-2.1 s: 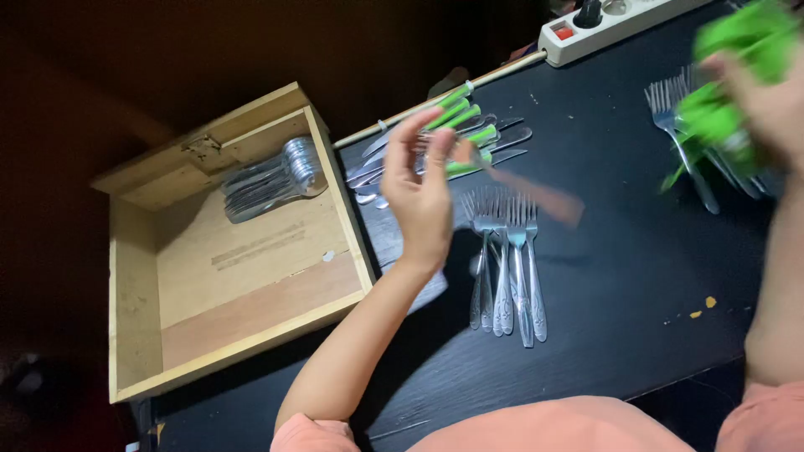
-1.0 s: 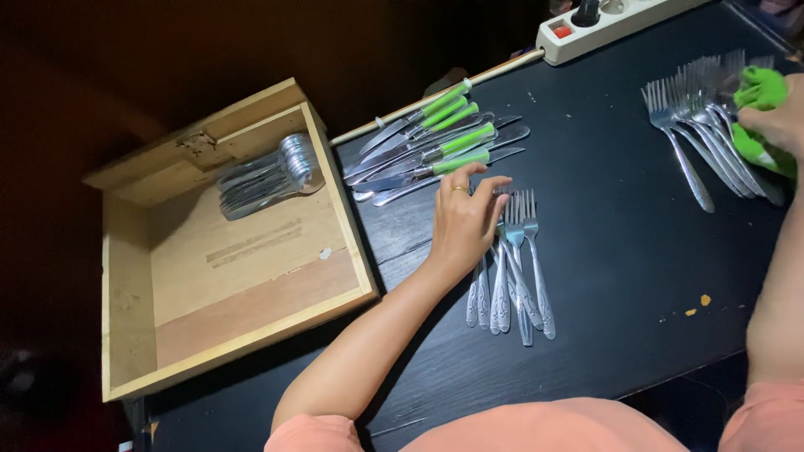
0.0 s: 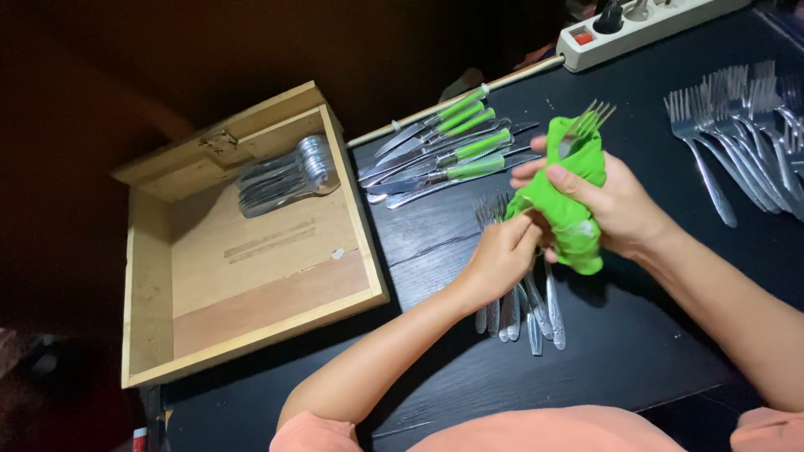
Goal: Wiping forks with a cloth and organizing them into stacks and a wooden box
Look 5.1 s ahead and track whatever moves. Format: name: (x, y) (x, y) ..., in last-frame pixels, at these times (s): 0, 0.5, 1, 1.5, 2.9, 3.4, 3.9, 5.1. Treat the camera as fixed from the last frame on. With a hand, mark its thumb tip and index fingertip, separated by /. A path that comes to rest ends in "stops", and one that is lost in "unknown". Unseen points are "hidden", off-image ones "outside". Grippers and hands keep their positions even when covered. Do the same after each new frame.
green cloth: (565, 195) (624, 134) (603, 130) (693, 92) (616, 233) (699, 172) outside (565, 160)
metal fork: (559, 163) (558, 174) (572, 187) (588, 184) (529, 182) (516, 246) (506, 265) hidden
left hand: (539, 222)/(551, 239) (542, 207)/(550, 232) (559, 214)/(558, 243) (561, 211)/(566, 238) (468, 148)/(488, 145) (525, 186)/(519, 163) (523, 192)/(507, 162) (543, 200)/(548, 235)
right hand: (551, 170)/(538, 141) (640, 94)/(630, 74) (598, 127)/(595, 113) (718, 78)/(736, 73) (585, 220)/(604, 241) unknown

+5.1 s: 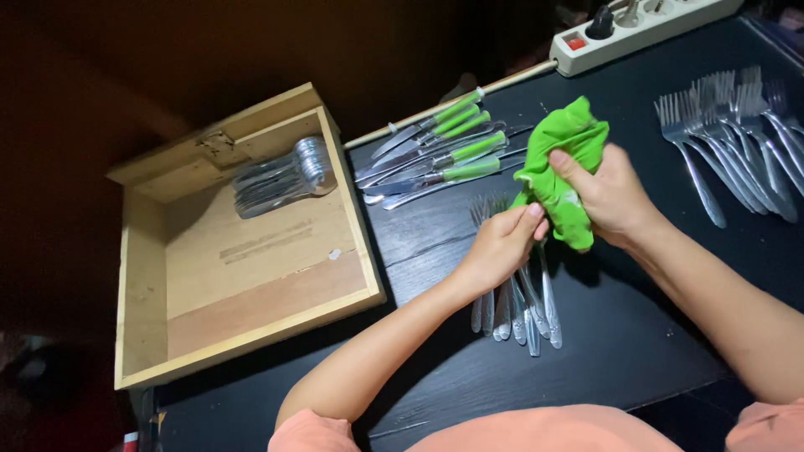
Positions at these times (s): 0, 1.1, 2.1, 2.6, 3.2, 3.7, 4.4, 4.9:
green cloth: (562, 166) (552, 243) hidden hidden (744, 126) (614, 136) (596, 144) (562, 187)
metal fork: (548, 195) (519, 190) (507, 238) (510, 255) hidden hidden hidden hidden
metal fork: hidden hidden hidden hidden (747, 83) (550, 160) (554, 189) (572, 153)
left hand: (540, 206)/(544, 240) (517, 156)/(527, 165) (519, 172)/(512, 159) (513, 193)/(498, 162) (533, 196)/(535, 169) (535, 202)/(552, 211) (546, 211)/(555, 234) (543, 219)/(556, 235)
right hand: (548, 155)/(548, 150) (522, 212)/(533, 244) unknown

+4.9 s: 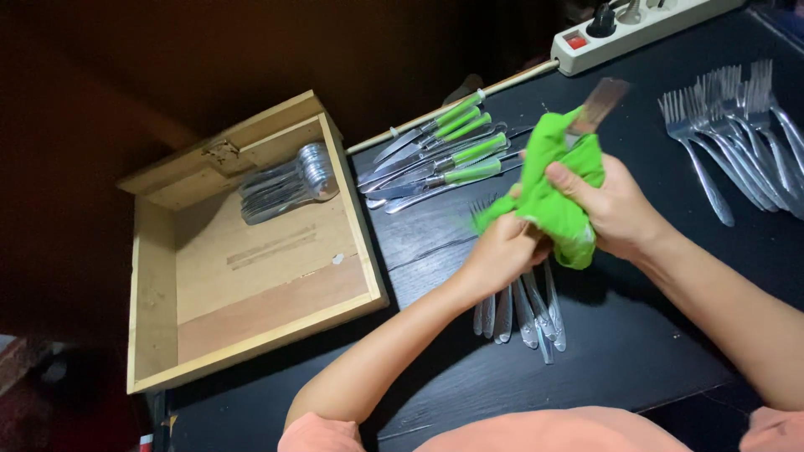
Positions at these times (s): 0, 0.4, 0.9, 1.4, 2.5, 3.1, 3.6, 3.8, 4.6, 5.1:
green cloth: (555, 186) (548, 235) (583, 224) (722, 122) (776, 136) (771, 129) (603, 174) (600, 161) (586, 146) (629, 111)
metal fork: (565, 151) (522, 187) (517, 182) (502, 253) hidden hidden hidden hidden hidden hidden
metal fork: hidden hidden hidden hidden hidden (750, 111) (576, 129) (538, 145) (554, 182) (564, 172)
left hand: (540, 217)/(553, 233) (503, 156)/(518, 148) (460, 149)/(489, 142) (511, 179)/(511, 162) (503, 190)/(504, 179) (503, 187)/(505, 179) (550, 213)/(551, 197) (537, 207)/(551, 222) (540, 210)/(536, 238) (543, 202)/(537, 235)
right hand: (543, 160)/(531, 162) (521, 210)/(534, 230) (561, 213)/(557, 220) (692, 94)/(734, 108) (734, 109)/(774, 105) (739, 109)/(775, 99) (581, 140)/(601, 131) (606, 112)/(606, 114) (583, 116)/(572, 99) (628, 83)/(650, 62)

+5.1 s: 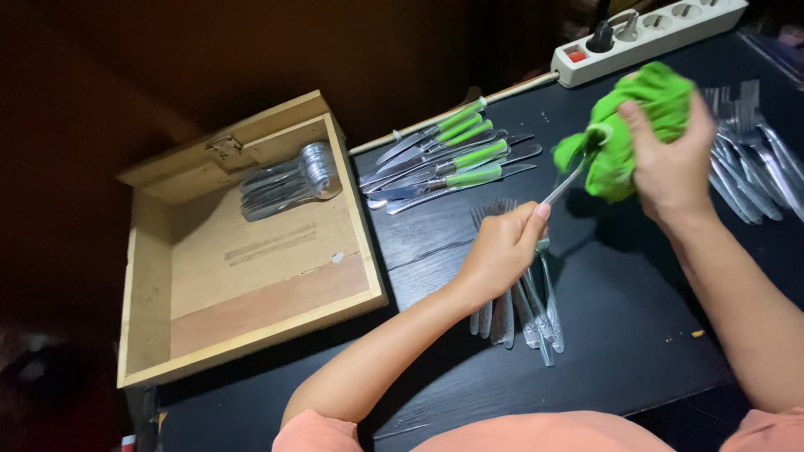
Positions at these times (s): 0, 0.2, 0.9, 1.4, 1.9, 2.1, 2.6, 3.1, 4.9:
green cloth: (628, 128) (650, 131) (549, 256) (586, 250) (704, 199) (686, 194) (611, 180) (627, 143) (616, 212)
metal fork: (565, 183) (551, 155) (519, 201) (523, 193) (512, 256) (514, 276) hidden hidden hidden
metal fork: (682, 172) (682, 172) (682, 172) (682, 172) (670, 171) (668, 171) (555, 165) (574, 196) (534, 175)
left hand: (545, 211)/(537, 243) (528, 196)/(530, 229) (493, 159)/(513, 161) (471, 153)/(498, 151) (521, 194)/(516, 174) (521, 203)/(515, 180) (548, 213)/(559, 225) (561, 215)/(565, 245) (470, 167)/(490, 152)
right hand: (628, 101)/(650, 83) (649, 101)/(649, 90) (523, 219)/(538, 245) (552, 218)/(566, 238) (676, 182)/(718, 179) (652, 181)/(690, 177) (606, 147)/(622, 143) (617, 121)/(602, 114) (608, 187)/(602, 183)

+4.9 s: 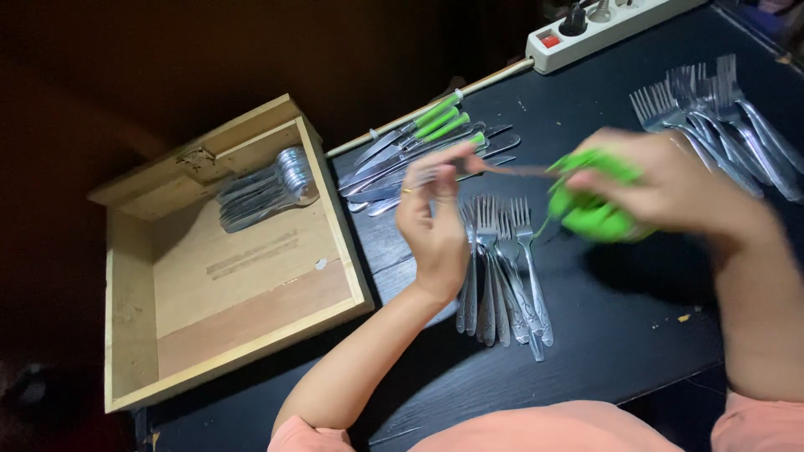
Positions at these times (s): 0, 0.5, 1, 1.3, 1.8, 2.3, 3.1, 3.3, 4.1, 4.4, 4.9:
green cloth: (598, 198) (787, 121) (751, 100) (546, 195) (569, 155) (593, 124) (552, 156) (522, 188) (542, 232) (596, 193) (769, 91)
metal fork: (509, 169) (511, 243) (504, 266) hidden hidden hidden hidden hidden hidden hidden hidden
metal fork: hidden (763, 117) (736, 54) (512, 156) (540, 181) (552, 177) (536, 140) (534, 152) (503, 184) (486, 156) (497, 257)
left hand: (442, 166)/(461, 149) (503, 184)/(500, 167) (496, 192)/(486, 160) (514, 209)/(516, 205) (525, 207)/(528, 222) (537, 204)/(542, 222) (511, 185)/(526, 209) (512, 209)/(524, 221) (489, 150)/(502, 152) (417, 132)/(433, 118) (510, 192)/(499, 176)
right hand: (589, 174)/(583, 170) (741, 98)/(782, 107) (699, 52)/(711, 51) (520, 172)/(526, 172) (560, 128)/(550, 109) (579, 101)/(585, 87) (579, 95)/(535, 106) (521, 159)/(502, 143) (507, 199)/(519, 223) (569, 167)/(565, 169) (781, 15)/(762, 23)

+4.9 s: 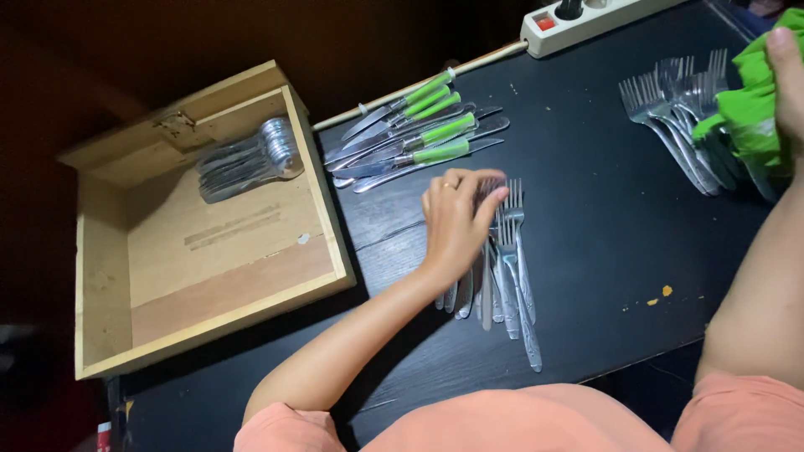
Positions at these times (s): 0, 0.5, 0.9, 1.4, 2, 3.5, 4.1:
green cloth: (759, 103) (763, 135) (766, 152) (547, 206) (540, 166) (614, 112) (551, 150)
metal fork: hidden hidden (747, 148) (514, 179) (539, 154) (555, 169) (526, 134)
small stack of metal forks: (491, 264) (502, 243) (500, 227) (482, 228) stops
left hand: (503, 193)/(492, 176) (533, 256)/(517, 190) (535, 225)/(517, 169) (519, 229)/(515, 205) (508, 208)/(508, 234) (526, 205)/(524, 228) (499, 192)/(513, 207)

